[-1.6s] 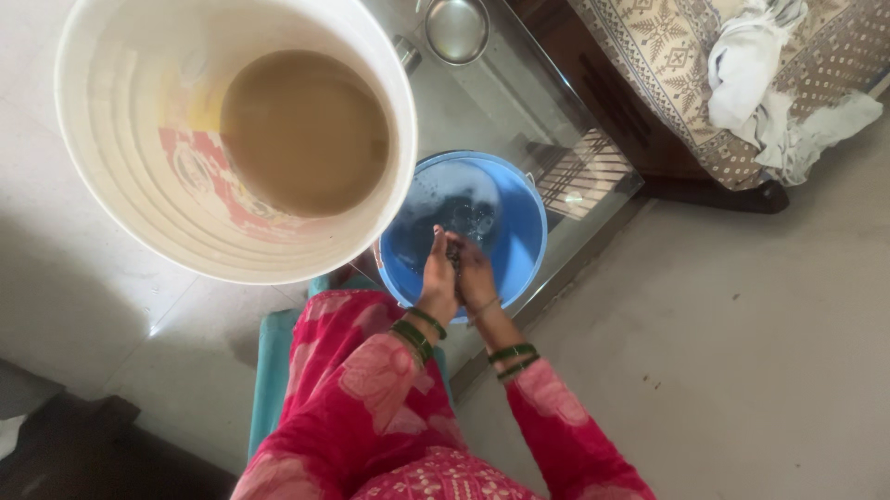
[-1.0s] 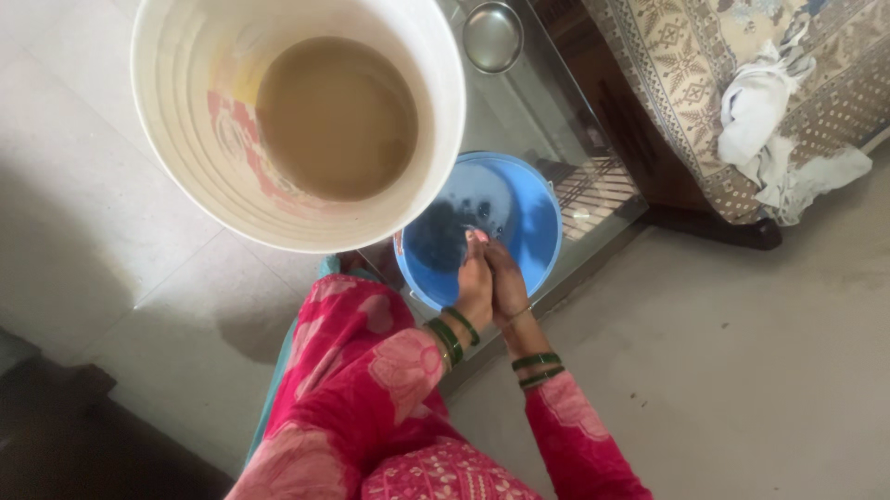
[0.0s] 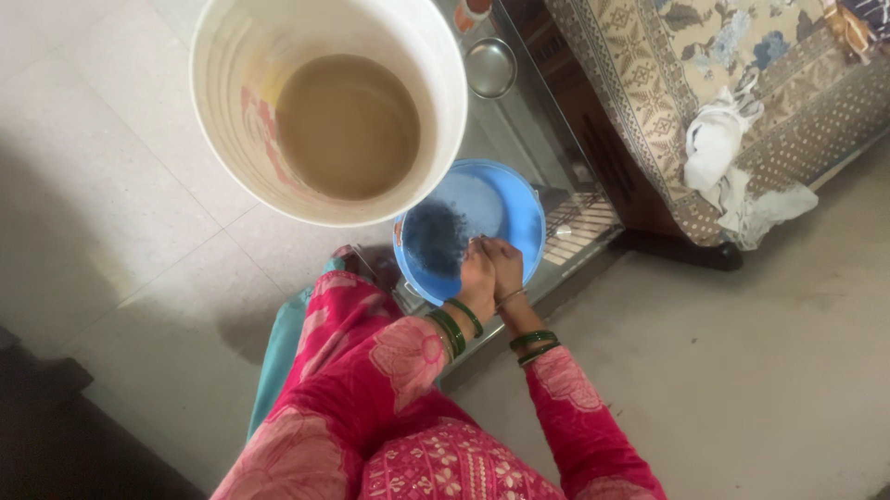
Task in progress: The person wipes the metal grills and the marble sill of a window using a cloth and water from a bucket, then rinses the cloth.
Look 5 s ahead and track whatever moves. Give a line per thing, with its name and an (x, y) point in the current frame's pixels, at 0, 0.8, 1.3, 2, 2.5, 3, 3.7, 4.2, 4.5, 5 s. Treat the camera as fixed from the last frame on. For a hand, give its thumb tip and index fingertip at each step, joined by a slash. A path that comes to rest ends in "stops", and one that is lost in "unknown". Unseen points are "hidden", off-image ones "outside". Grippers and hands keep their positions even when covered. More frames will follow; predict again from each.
black and white patterned cloth: hidden (520, 292) (358, 172) outside hidden hidden hidden hidden outside outside
left hand: (471, 238)/(487, 238) (535, 263)/(515, 251) outside/(32, 254) outside outside outside outside outside outside outside
right hand: (480, 245)/(474, 246) (534, 251)/(516, 243) (358, 100)/(323, 92) outside unknown

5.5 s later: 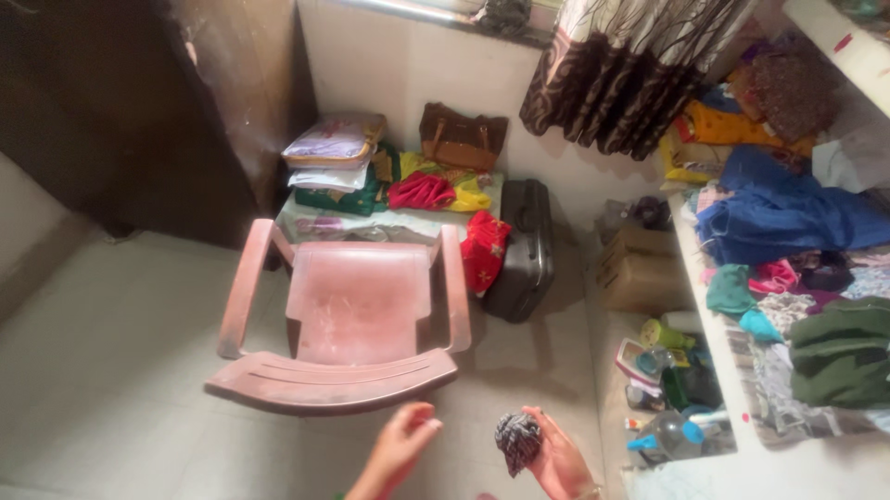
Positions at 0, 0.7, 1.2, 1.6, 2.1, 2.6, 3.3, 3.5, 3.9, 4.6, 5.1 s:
black and white patterned cloth: (517, 440) (590, 349) (519, 232) (514, 202) (564, 150) (605, 122) (618, 93) (601, 94) (562, 114) (476, 106) (452, 105)
left hand: (436, 424)/(428, 408) (595, 357)/(577, 333) (515, 235)/(498, 223) (505, 204)/(492, 200) (560, 154)/(545, 150) (575, 138)/(555, 134) (616, 112)/(591, 104) (604, 99)/(572, 94) (563, 103)/(545, 99) (477, 97)/(455, 96) (452, 101)/(433, 99)
right hand: (539, 415)/(521, 412) (610, 351)/(609, 341) (535, 228)/(529, 219) (527, 191)/(515, 183) (575, 149)/(552, 138) (613, 113)/(594, 113) (637, 79)/(612, 81) (643, 77)/(606, 80) (628, 82)/(590, 87) (503, 83)/(485, 85) (475, 96)/(460, 97)

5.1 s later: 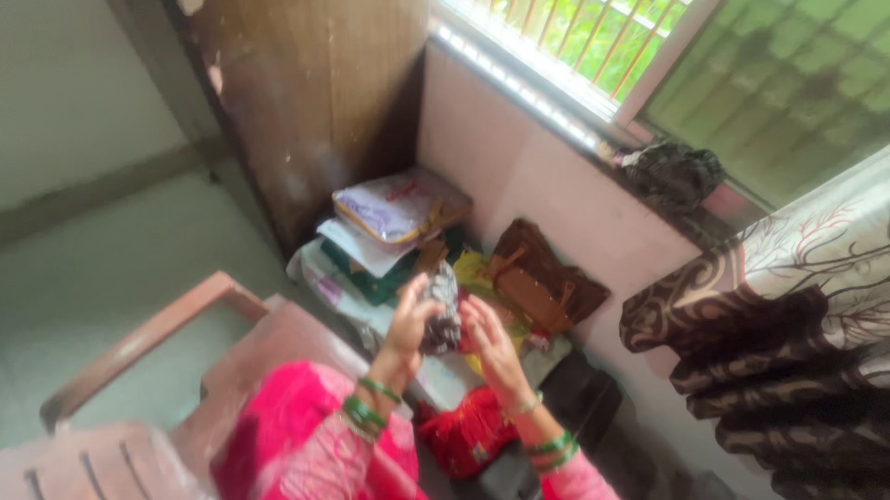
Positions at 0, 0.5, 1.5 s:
black and white patterned cloth: (441, 308) (388, 292) (358, 275)
left hand: (440, 307)/(431, 277) (369, 277)/(375, 272) (363, 291)/(336, 262)
right hand: (475, 322)/(467, 300) (383, 301)/(384, 275) (353, 287)/(352, 257)

